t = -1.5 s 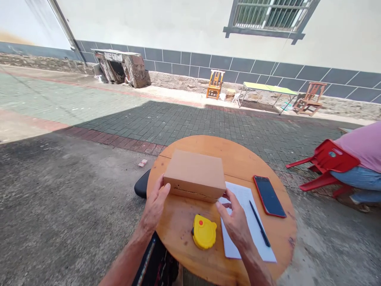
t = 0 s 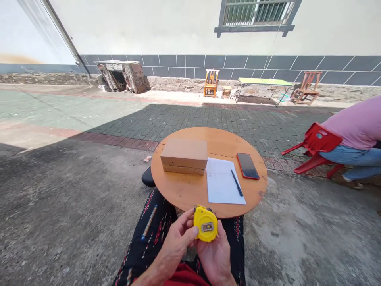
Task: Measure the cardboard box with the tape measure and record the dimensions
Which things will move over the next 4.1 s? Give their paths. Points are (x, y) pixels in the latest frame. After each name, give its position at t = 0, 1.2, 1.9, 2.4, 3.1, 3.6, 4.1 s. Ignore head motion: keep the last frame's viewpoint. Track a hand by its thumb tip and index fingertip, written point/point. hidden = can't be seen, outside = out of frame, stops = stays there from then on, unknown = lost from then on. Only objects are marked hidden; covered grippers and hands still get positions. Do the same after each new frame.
yellow tape measure: (205, 224) (207, 234) (206, 242) (206, 240) (223, 191) (215, 156) (216, 185)
brown cardboard box: (184, 156) (184, 156) (184, 156) (184, 156) (185, 155) (186, 154) (179, 173)
left hand: (200, 226)/(200, 208) (198, 234)/(201, 216) (190, 224)/(191, 223) (185, 214)/(187, 209) (165, 158)/(160, 154) (168, 153)/(167, 148) (164, 181)/(157, 172)
right hand: (217, 219)/(202, 215) (218, 240)/(210, 219) (211, 256)/(202, 225) (213, 255)/(203, 224) (228, 194)/(222, 186) (221, 155)/(216, 151) (224, 184)/(221, 174)

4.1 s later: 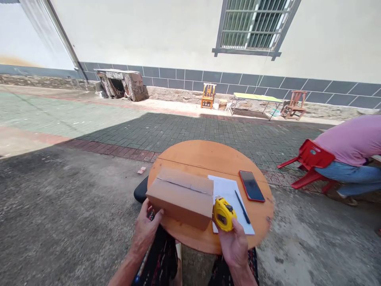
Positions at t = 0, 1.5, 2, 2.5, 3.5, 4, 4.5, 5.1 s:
yellow tape measure: (224, 214) hidden (253, 231) (231, 180) (228, 180) (232, 183) (233, 186) (233, 188)

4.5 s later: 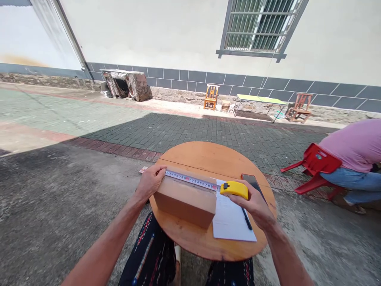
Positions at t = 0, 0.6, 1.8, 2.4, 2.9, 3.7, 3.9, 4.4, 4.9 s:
yellow tape measure: (235, 190) (235, 192) (199, 261) (181, 249) (182, 248) (205, 238) (206, 235) (196, 235) (181, 265)
brown cardboard box: (185, 198) (185, 198) (185, 198) (185, 198) (185, 198) (194, 174) (194, 177) (190, 174) (190, 174)
left hand: (165, 169)/(168, 168) (165, 169)/(167, 167) (195, 172)/(196, 175) (198, 174)/(195, 180) (168, 199)/(176, 189) (188, 157)/(190, 156) (191, 157)/(191, 156) (186, 209)/(185, 217) (175, 193)/(169, 201)
right hand: (229, 195)/(230, 184) (230, 199)/(229, 186) (183, 270)/(197, 223) outside/(180, 221) outside/(182, 220) (190, 267)/(201, 210) (194, 260)/(203, 212) (194, 258)/(194, 211) outside/(172, 246)

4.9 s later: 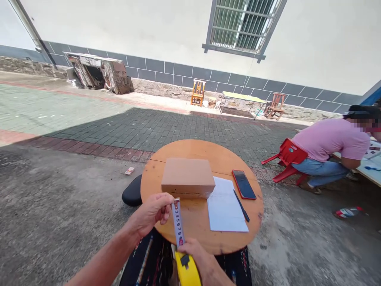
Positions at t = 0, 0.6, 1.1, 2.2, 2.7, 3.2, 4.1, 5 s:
yellow tape measure: (188, 269) (198, 201) (190, 178) (190, 199) (187, 204) (188, 203) (200, 276) (196, 249)
left hand: (176, 198)/(170, 207) (178, 185)/(182, 179) (179, 185)/(184, 182) (185, 188)/(190, 176) (182, 188)/(189, 177) (181, 187)/(190, 173) (171, 191)/(171, 190) (189, 268)/(185, 234)
right hand: outside/(174, 250) (194, 216)/(193, 189) (183, 177)/(188, 179) (185, 202)/(186, 192) (181, 214)/(185, 194) (184, 211)/(186, 194) outside/(188, 241) (194, 267)/(196, 234)

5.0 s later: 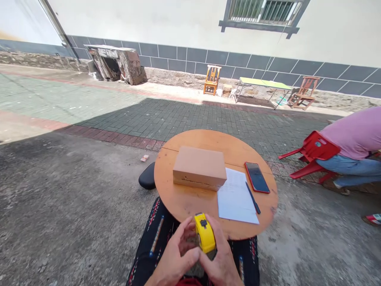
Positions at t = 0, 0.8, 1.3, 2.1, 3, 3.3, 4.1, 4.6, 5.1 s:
yellow tape measure: (204, 232) (158, 192) (168, 166) stops
brown cardboard box: (199, 168) (199, 168) (199, 168) (199, 168) (199, 168) (198, 167) (203, 151) stops
black pen: (253, 198) (253, 198) (253, 198) (253, 198) (253, 198) (253, 195) (258, 196) (270, 214) (298, 237)
white paper sheets: (236, 195) (236, 195) (236, 195) (236, 195) (236, 195) (236, 195) (236, 195) (236, 194) (229, 203)
left hand: (197, 247)/(194, 218) (161, 195)/(155, 183) (169, 173)/(166, 159) (169, 173)/(168, 164) (176, 181)/(165, 168) (196, 185)/(195, 170) (205, 165)/(204, 152) (230, 220)/(233, 208) (222, 232)/(226, 220)

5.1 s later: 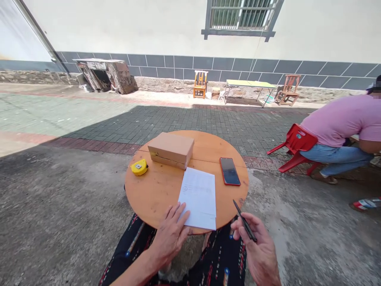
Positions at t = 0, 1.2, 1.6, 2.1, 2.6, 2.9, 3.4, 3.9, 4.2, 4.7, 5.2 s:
black pen: (245, 221) (241, 233) (236, 228) (230, 225) (216, 202) (209, 195) (205, 193) stops
left hand: (186, 227)/(191, 214) (185, 200)/(190, 191) (186, 223)/(189, 213) (182, 221)/(187, 213) (187, 212)/(194, 211) (188, 211)/(195, 210) (188, 212)/(195, 208) stops
right hand: (241, 226)/(241, 215) (234, 223)/(233, 224) (226, 220)/(226, 220) (221, 216)/(219, 218) (208, 196)/(206, 199) (200, 191)/(199, 195) (198, 191)/(197, 195) stops

